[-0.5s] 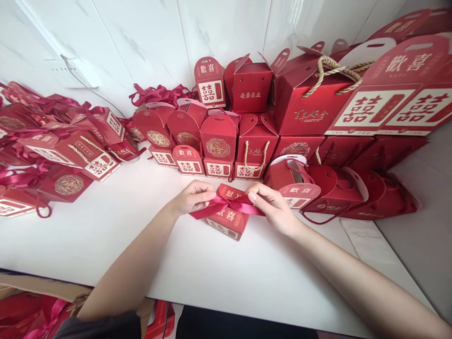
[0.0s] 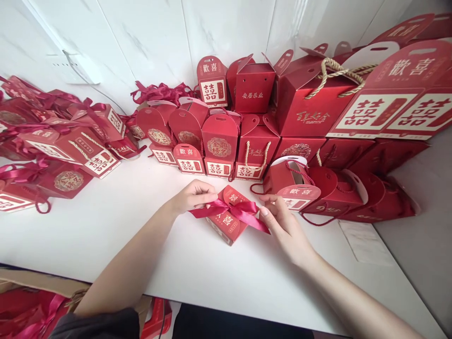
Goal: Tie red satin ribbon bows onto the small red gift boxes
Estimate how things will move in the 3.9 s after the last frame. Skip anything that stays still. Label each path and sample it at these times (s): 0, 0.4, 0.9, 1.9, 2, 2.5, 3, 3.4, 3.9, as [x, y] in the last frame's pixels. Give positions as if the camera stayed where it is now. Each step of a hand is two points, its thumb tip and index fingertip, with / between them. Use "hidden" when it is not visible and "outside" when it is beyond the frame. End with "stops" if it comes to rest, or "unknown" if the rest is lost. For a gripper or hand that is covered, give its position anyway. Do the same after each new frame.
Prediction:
left hand: [218, 196]/[206, 207] [221, 198]/[204, 206] [218, 199]/[212, 200] [212, 207]/[208, 221] [209, 211]/[208, 222] [208, 205]/[203, 216] [206, 219]/[200, 219] [204, 224]/[198, 224] [224, 200]/[222, 197]
right hand: [262, 209]/[260, 202] [264, 227]/[262, 212] [269, 233]/[270, 234] [243, 201]/[249, 216] [243, 195]/[250, 213] [240, 199]/[247, 214] [242, 191]/[258, 207] [241, 189]/[255, 204] [240, 193]/[252, 210]

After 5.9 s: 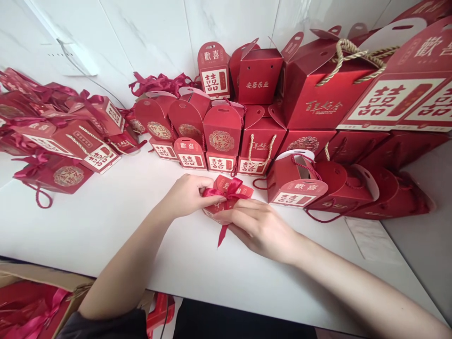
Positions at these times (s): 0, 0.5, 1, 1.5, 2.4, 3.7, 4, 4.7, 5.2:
small red gift box with bow: [227, 196] [229, 203] [229, 211] [228, 211] [233, 218] stops
red satin ribbon bow: [228, 196] [230, 202] [229, 203] [227, 204] [231, 212] stops
left hand: [225, 196]/[202, 199] [227, 201]/[204, 200] [224, 215]/[205, 210] [221, 213]/[201, 206] [230, 224]/[205, 209] [223, 224]/[199, 210] [223, 225]/[200, 208] [219, 223]/[197, 202] [220, 211]/[200, 208]
right hand: [231, 222]/[217, 221] [231, 244]/[225, 245] [239, 191]/[243, 194] [246, 201]/[256, 206] [243, 194]/[245, 203] [241, 205]/[257, 211] [240, 205]/[257, 210] [243, 201]/[258, 210] [244, 193]/[250, 200]

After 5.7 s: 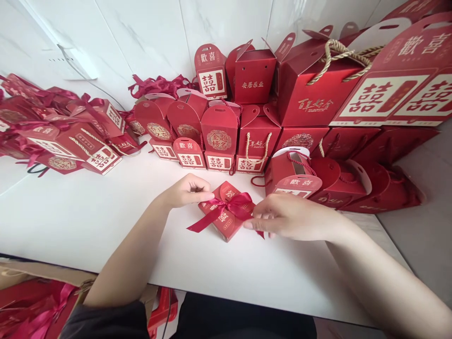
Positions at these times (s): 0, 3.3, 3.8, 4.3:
small red gift box with bow: [227, 212] [49, 173] [42, 166] [42, 166]
red satin ribbon bow: [225, 205] [19, 166] [10, 157] [10, 157]
left hand: [216, 196]/[196, 202] [107, 162]/[79, 167] [154, 126]/[140, 110] [209, 130]/[211, 130]

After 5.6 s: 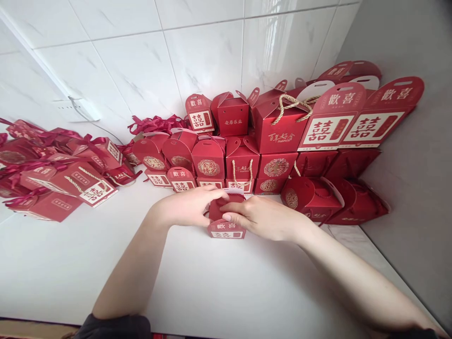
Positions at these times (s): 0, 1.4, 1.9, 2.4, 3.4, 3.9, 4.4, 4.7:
small red gift box with cord handle: [227, 218] [229, 217] [233, 219] [236, 224] [228, 219] stops
long red satin ribbon: hidden hidden hidden hidden [155, 127] [163, 150] [176, 185] [187, 217]
right hand: [228, 215]/[229, 220] [244, 215]/[230, 203] [236, 214]/[233, 198] [241, 213]/[234, 210] [232, 225]/[230, 208] [233, 223]/[230, 207] [233, 222]/[229, 206] [237, 220]/[231, 208]

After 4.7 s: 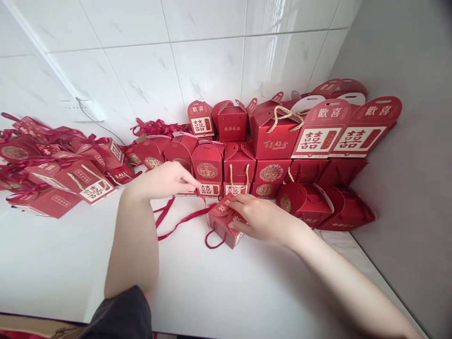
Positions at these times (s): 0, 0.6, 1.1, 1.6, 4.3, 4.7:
long red satin ribbon: [185, 217] [195, 214] [209, 209] [253, 204] [259, 231] [227, 224]
left hand: [197, 190]/[200, 190] [191, 213]/[192, 208] [233, 203]/[230, 204] [241, 232]/[236, 238] [224, 188]/[234, 189] [198, 153]/[202, 146]
right hand: [232, 221]/[228, 210] [235, 220]/[228, 208] [236, 180]/[230, 192] [262, 177]/[280, 194] unknown

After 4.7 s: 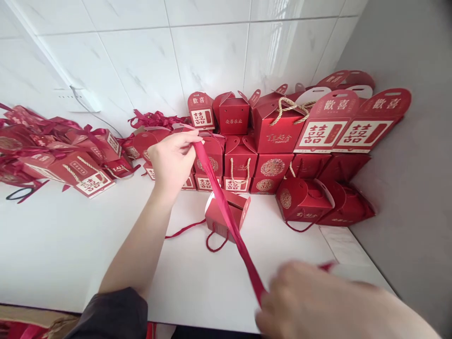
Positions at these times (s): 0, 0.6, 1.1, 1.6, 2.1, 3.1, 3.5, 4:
long red satin ribbon: [227, 217] [254, 214] [268, 237] [270, 229] [244, 225] [242, 215] stops
left hand: [197, 144]/[202, 137] [251, 186]/[263, 168] [239, 205]/[242, 208] [238, 207]/[242, 208] [226, 193]/[223, 198] [211, 201]/[214, 197] stops
right hand: outside [292, 167]/[286, 184] [255, 210]/[263, 229] [252, 211]/[257, 227] [248, 186]/[249, 192] [229, 195]/[226, 205] [229, 189]/[227, 200] [229, 191]/[227, 201]

